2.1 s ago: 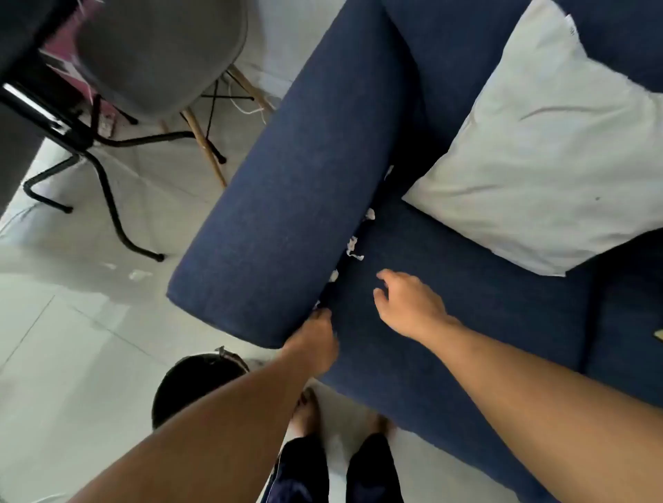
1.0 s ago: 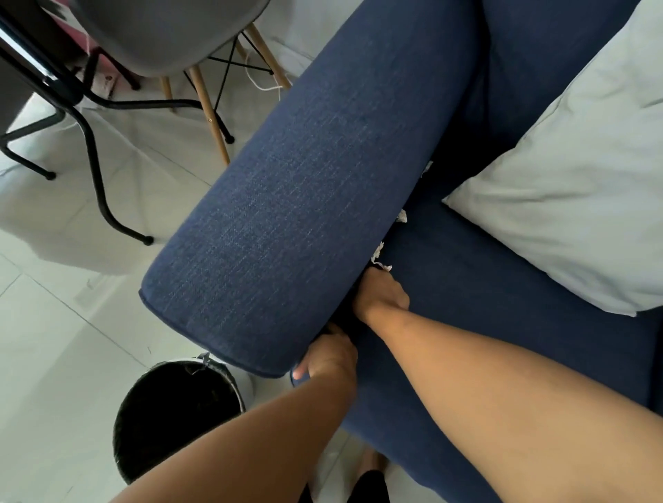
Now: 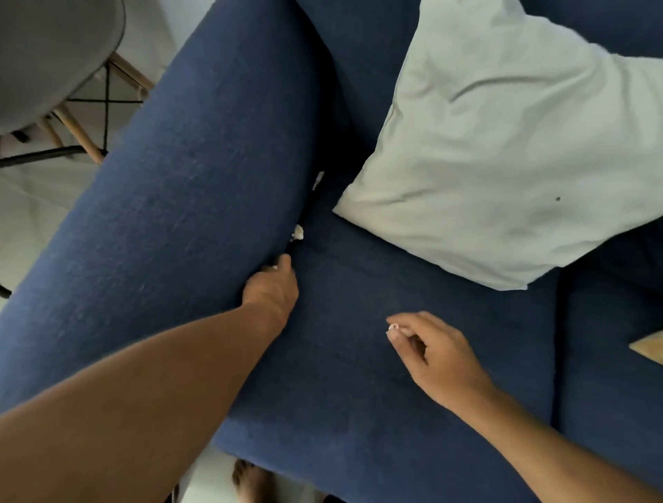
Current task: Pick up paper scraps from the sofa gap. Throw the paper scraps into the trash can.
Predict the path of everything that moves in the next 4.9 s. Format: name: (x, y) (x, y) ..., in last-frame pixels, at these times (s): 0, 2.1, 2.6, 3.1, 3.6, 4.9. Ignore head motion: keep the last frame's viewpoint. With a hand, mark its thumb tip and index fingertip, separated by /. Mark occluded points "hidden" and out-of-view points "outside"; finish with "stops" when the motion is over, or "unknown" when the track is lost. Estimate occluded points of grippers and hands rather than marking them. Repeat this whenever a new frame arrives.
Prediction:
crumpled white paper scrap: (394, 329) hidden hidden (233, 232) outside hidden

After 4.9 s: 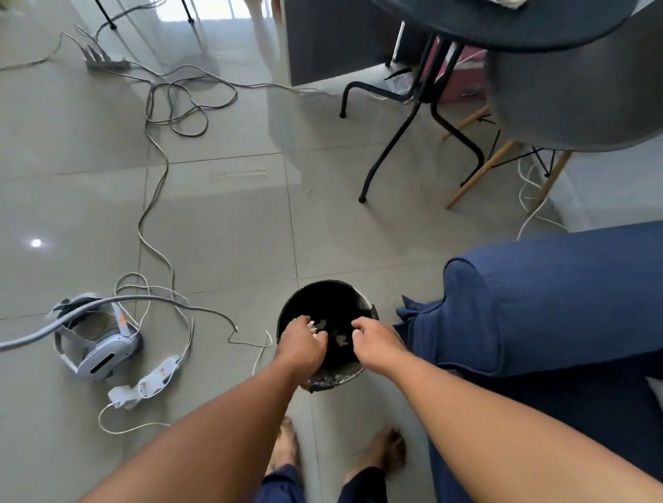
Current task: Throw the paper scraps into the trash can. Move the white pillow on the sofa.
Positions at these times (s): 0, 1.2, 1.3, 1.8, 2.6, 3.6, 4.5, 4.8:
left hand: (322, 330)/(311, 320) (336, 353)/(336, 342) (336, 345)/(337, 335) (327, 351)/(330, 343) (333, 349)/(331, 344) (425, 353)/(421, 345) outside outside
right hand: (359, 329)/(351, 321) (362, 402)/(358, 407) (357, 421)/(354, 423) (340, 422)/(345, 415) (365, 338)/(359, 343) (481, 393)/(465, 380) outside outside

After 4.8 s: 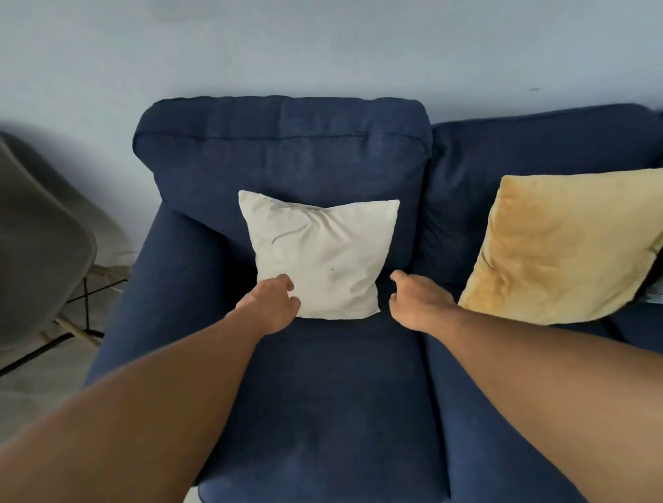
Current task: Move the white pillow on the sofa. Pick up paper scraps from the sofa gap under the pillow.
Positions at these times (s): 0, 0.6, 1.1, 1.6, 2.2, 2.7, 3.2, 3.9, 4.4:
white pillow: (321, 257) (321, 257) (321, 257) (314, 307) (313, 366) (312, 372) stops
left hand: (294, 294)/(291, 281) (300, 233)/(298, 209) (298, 252)/(287, 212) (294, 327)/(286, 284) (277, 416)/(284, 362) (284, 321)/(283, 319) (300, 296)/(300, 294) (308, 280)/(306, 276) (315, 278)/(316, 272)
right hand: (396, 294)/(393, 280) (341, 229)/(354, 207) (341, 250)/(348, 215) (336, 314)/(341, 273) (353, 424)/(344, 374) (337, 338)/(343, 336) (342, 277)/(351, 273) (340, 274)/(337, 275) (339, 282)/(334, 279)

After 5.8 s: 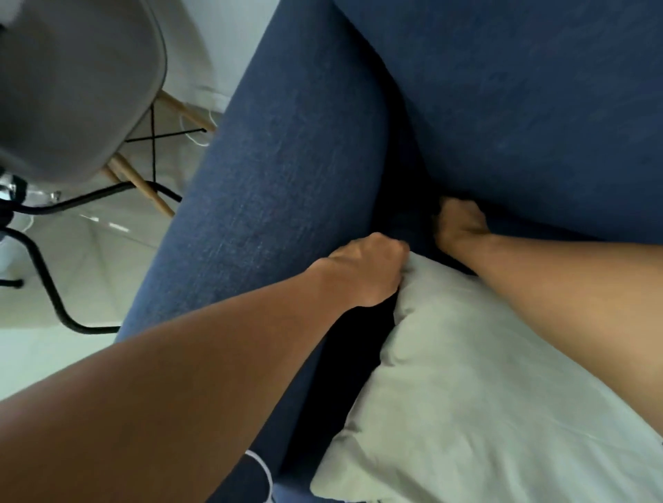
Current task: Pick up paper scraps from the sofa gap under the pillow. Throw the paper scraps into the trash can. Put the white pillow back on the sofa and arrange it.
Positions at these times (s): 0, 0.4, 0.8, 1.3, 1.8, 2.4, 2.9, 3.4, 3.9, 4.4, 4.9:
crumpled white paper scrap: hidden hidden (396, 297) outside outside outside hidden hidden hidden hidden hidden
crumpled white paper scrap: hidden (460, 246) (455, 273) outside outside outside outside hidden hidden hidden hidden
left hand: (389, 262)/(396, 263) (406, 275)/(410, 279) (392, 298)/(402, 307) outside outside outside outside outside outside outside outside/(435, 465)
right hand: (444, 215)/(443, 210) (457, 243)/(456, 245) (456, 268)/(458, 275) (308, 494)/(315, 496) outside outside outside outside outside outside outside

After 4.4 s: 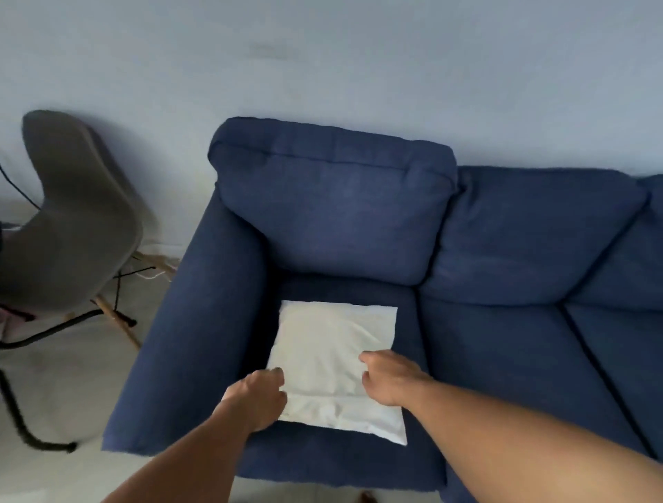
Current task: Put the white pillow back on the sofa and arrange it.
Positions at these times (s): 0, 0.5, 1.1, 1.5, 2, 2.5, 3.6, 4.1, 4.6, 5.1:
white pillow: (334, 365) (334, 365) (331, 362) (333, 345) (344, 282) (352, 254) (345, 251) stops
left hand: (282, 387)/(283, 378) (295, 366)/(291, 360) (294, 361)/(270, 370) (300, 327)/(284, 342) (299, 256)/(295, 263) (309, 221)/(303, 229) (338, 232)/(330, 217) (324, 208)/(323, 213) (307, 199)/(306, 198) (333, 245)/(332, 219)
right hand: (371, 370)/(362, 361) (395, 380)/(392, 382) (357, 377)/(385, 388) (376, 345)/(401, 353) (411, 262)/(405, 280) (398, 220)/(403, 231) (356, 237)/(364, 226) (379, 219)/(373, 220) (402, 215)/(401, 213) (366, 246)/(374, 224)

